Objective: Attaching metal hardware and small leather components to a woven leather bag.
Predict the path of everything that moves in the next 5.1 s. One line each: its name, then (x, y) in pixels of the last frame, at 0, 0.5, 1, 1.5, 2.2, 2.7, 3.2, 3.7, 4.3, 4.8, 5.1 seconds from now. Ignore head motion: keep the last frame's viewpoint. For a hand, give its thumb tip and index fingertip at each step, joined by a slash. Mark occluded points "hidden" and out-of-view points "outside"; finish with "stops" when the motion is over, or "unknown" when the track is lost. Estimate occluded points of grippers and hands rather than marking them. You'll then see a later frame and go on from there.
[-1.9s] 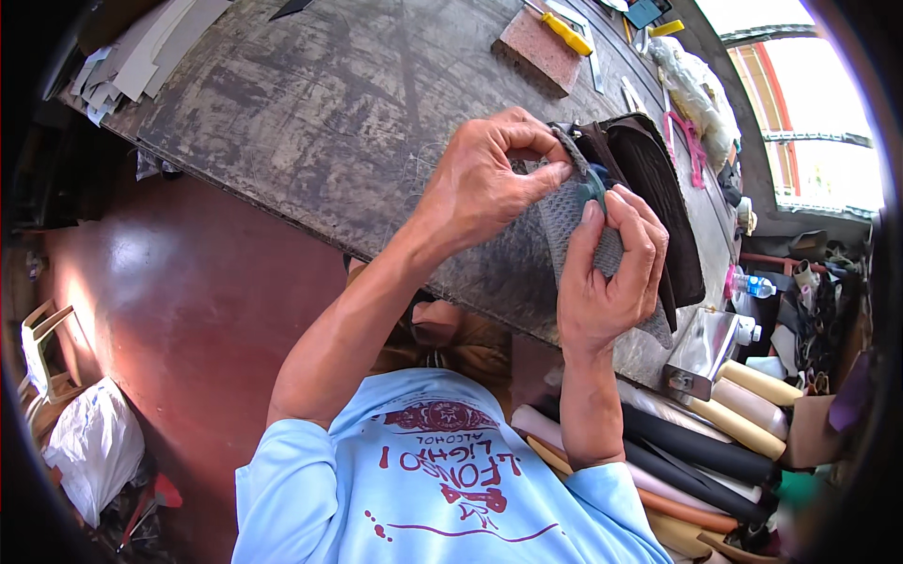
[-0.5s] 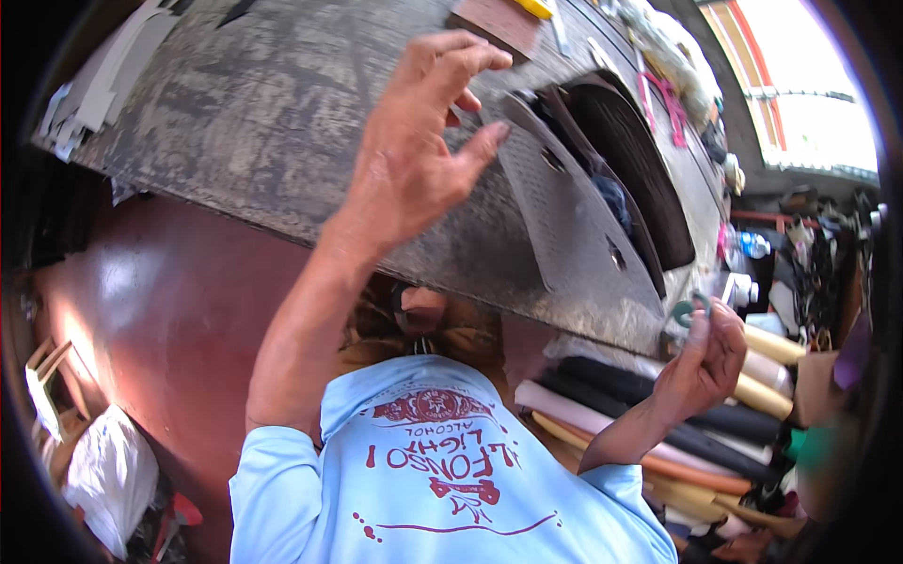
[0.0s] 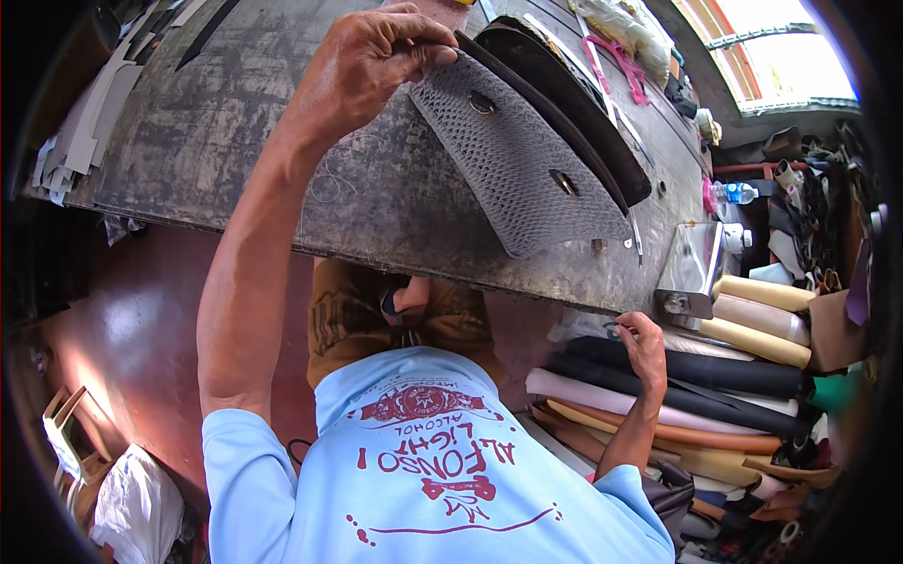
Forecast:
gray woven bag with dark leather sides: (533, 148) (547, 156) (562, 159) (550, 157) (546, 142) (538, 141) (544, 162) (420, 198) (423, 204) (412, 199) (414, 199)
small green thread snips: (615, 330) (604, 314) (600, 312) (600, 311) (602, 309) (603, 311) (600, 311) (602, 315) (604, 314) (617, 316) (613, 315)
left hand: (447, 64)/(453, 51) (455, 66)/(459, 54) (520, 195)/(542, 176) (428, 119)/(453, 56) (521, 55)/(528, 50) (554, 39)/(532, 39) (521, 112)/(559, 108) (338, 245)/(359, 220) (361, 254)/(350, 217) (356, 249)/(334, 206) (321, 223)/(312, 161)
right hand: (619, 330)/(624, 324) (611, 312)/(614, 307) (606, 310)/(610, 306) (607, 311)/(611, 306) (609, 308)/(611, 305) (610, 308)/(613, 306) (606, 310)/(609, 306) (610, 311)/(613, 308) (611, 310)/(614, 306) (624, 314)/(624, 312) (620, 313)/(621, 312)

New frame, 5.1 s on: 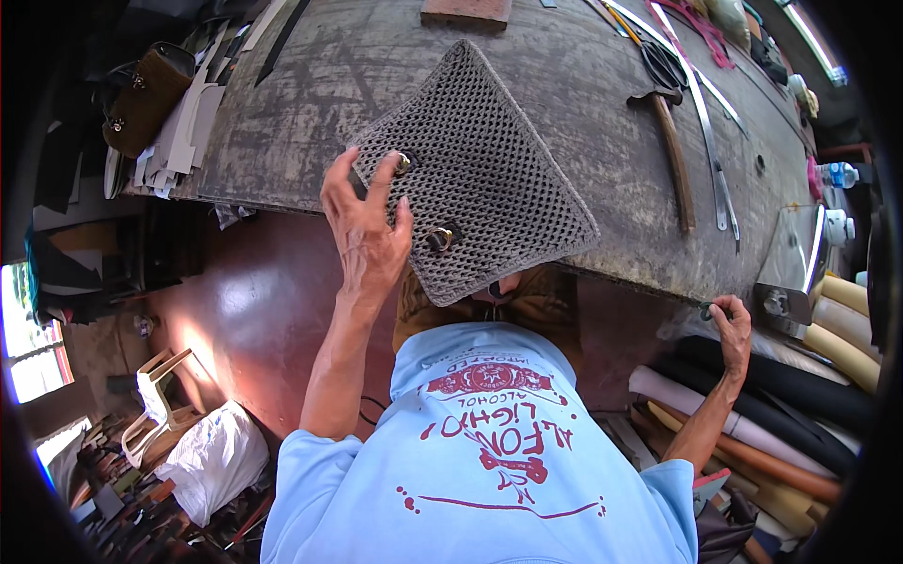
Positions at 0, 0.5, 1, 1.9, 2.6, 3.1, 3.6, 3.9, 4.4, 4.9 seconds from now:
small green thread snips: (707, 310) (710, 314) (713, 318) (707, 323) (461, 242) (455, 240) (453, 238) (452, 237) (505, 270) (502, 271)
left hand: (390, 201)/(372, 149) (393, 205)/(396, 180) (431, 263)/(456, 241) (417, 234)/(450, 215) (423, 241)/(436, 224) (425, 240)/(438, 222) unknown
right hand: (715, 309)/(717, 307) (716, 310)/(718, 309) (721, 315)/(721, 314) (717, 321)/(720, 315) (479, 244)/(480, 230) (467, 239)/(469, 228) unknown

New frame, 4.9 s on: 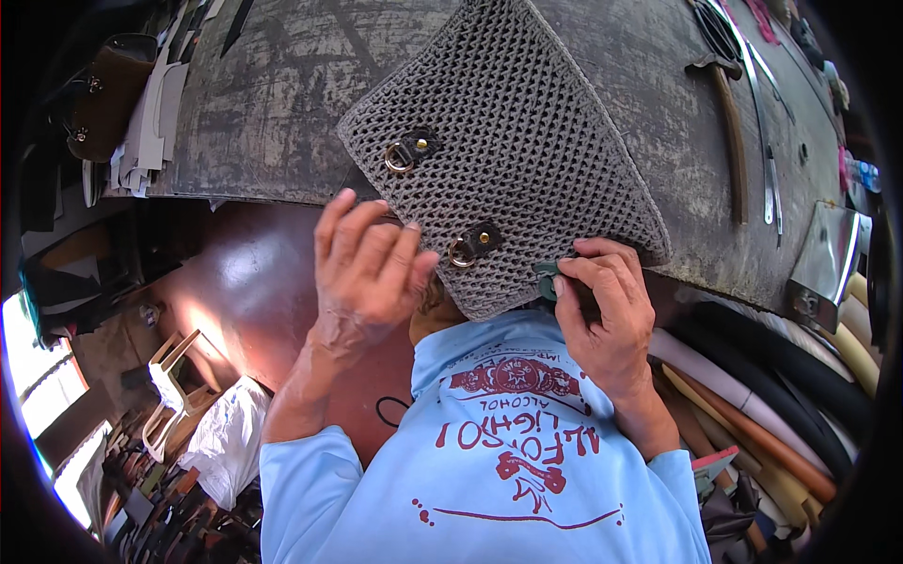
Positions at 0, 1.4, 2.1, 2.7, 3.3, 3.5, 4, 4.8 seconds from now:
gray woven bag with dark leather sides: (505, 162) (489, 124) (484, 124) (498, 141) (499, 148) (500, 152) (500, 158) (488, 167)
small green thread snips: (546, 278) (424, 147) (453, 142) (500, 192) (440, 171) (434, 171) (431, 175) (742, 315)
left hand: (437, 259)/(433, 228) (398, 142)/(394, 133) (305, 168)/(305, 172) (410, 205)/(437, 168) (404, 188)/(410, 181) (412, 187)/(410, 184) (412, 189)/(411, 182) (292, 213)/(268, 191)
right hand: (565, 280)/(569, 266) (445, 141)/(450, 131) (474, 138)/(477, 122) (520, 193)/(522, 171) (461, 173)/(464, 152) (454, 174)/(456, 154) (454, 183)/(454, 160) (755, 313)/(759, 306)

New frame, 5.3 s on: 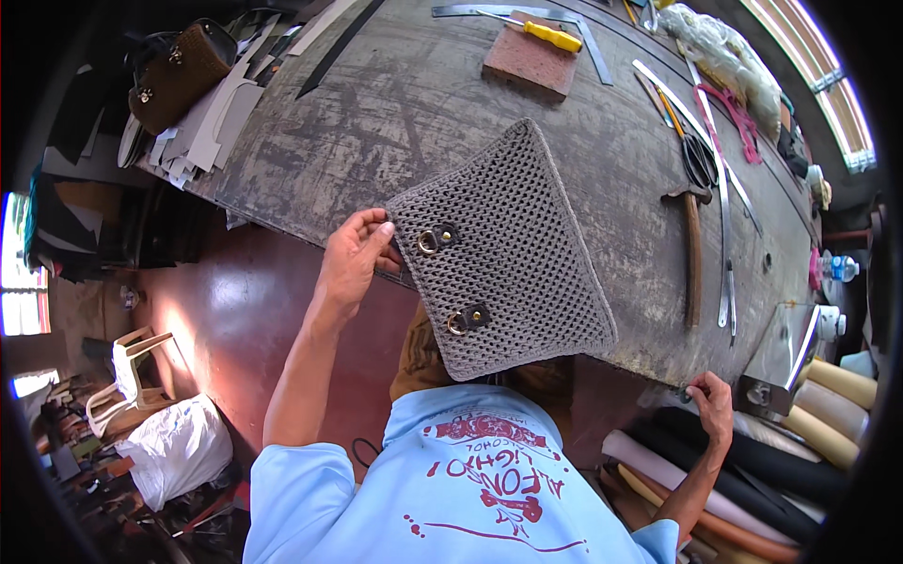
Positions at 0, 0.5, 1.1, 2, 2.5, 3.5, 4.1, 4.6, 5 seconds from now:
gray woven bag with dark leather sides: (505, 257) (512, 253) (579, 214) (598, 215) (593, 214) (591, 201) (585, 192) (578, 182) (580, 184)
small green thread snips: (686, 395) (689, 392) (686, 386) (682, 383) (685, 381) (570, 242) (583, 237) (614, 221) (602, 235)
left hand: (392, 224)/(388, 210) (398, 199)/(403, 189) (488, 234)/(490, 196) (473, 223)/(491, 219) (470, 228)/(498, 229) (471, 250)/(476, 225) (520, 272)/(514, 207) (560, 251)/(555, 201) (549, 252)/(542, 232)
right hand: (693, 391)/(698, 387) (698, 388)/(700, 386) (694, 381)/(696, 379) (691, 377)/(691, 378) (694, 378)/(694, 375) (592, 234)/(596, 212) (605, 231)/(608, 204) (644, 220)/(648, 195) (627, 239)/(639, 213)

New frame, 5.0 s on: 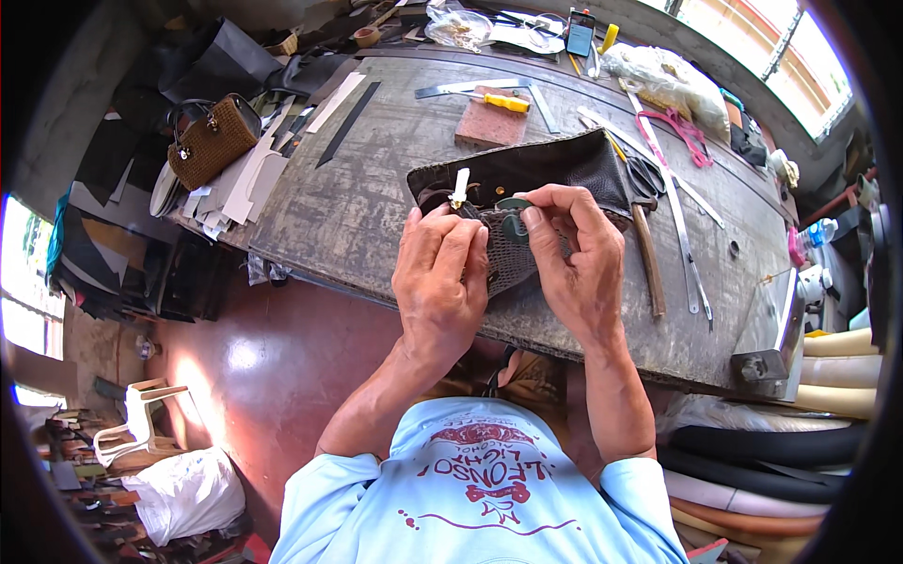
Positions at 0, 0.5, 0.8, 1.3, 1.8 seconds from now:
right hand: (531, 216)/(535, 198) (521, 231)/(526, 217) (514, 232)/(519, 216) (509, 234)/(514, 218) (529, 220)/(530, 199)

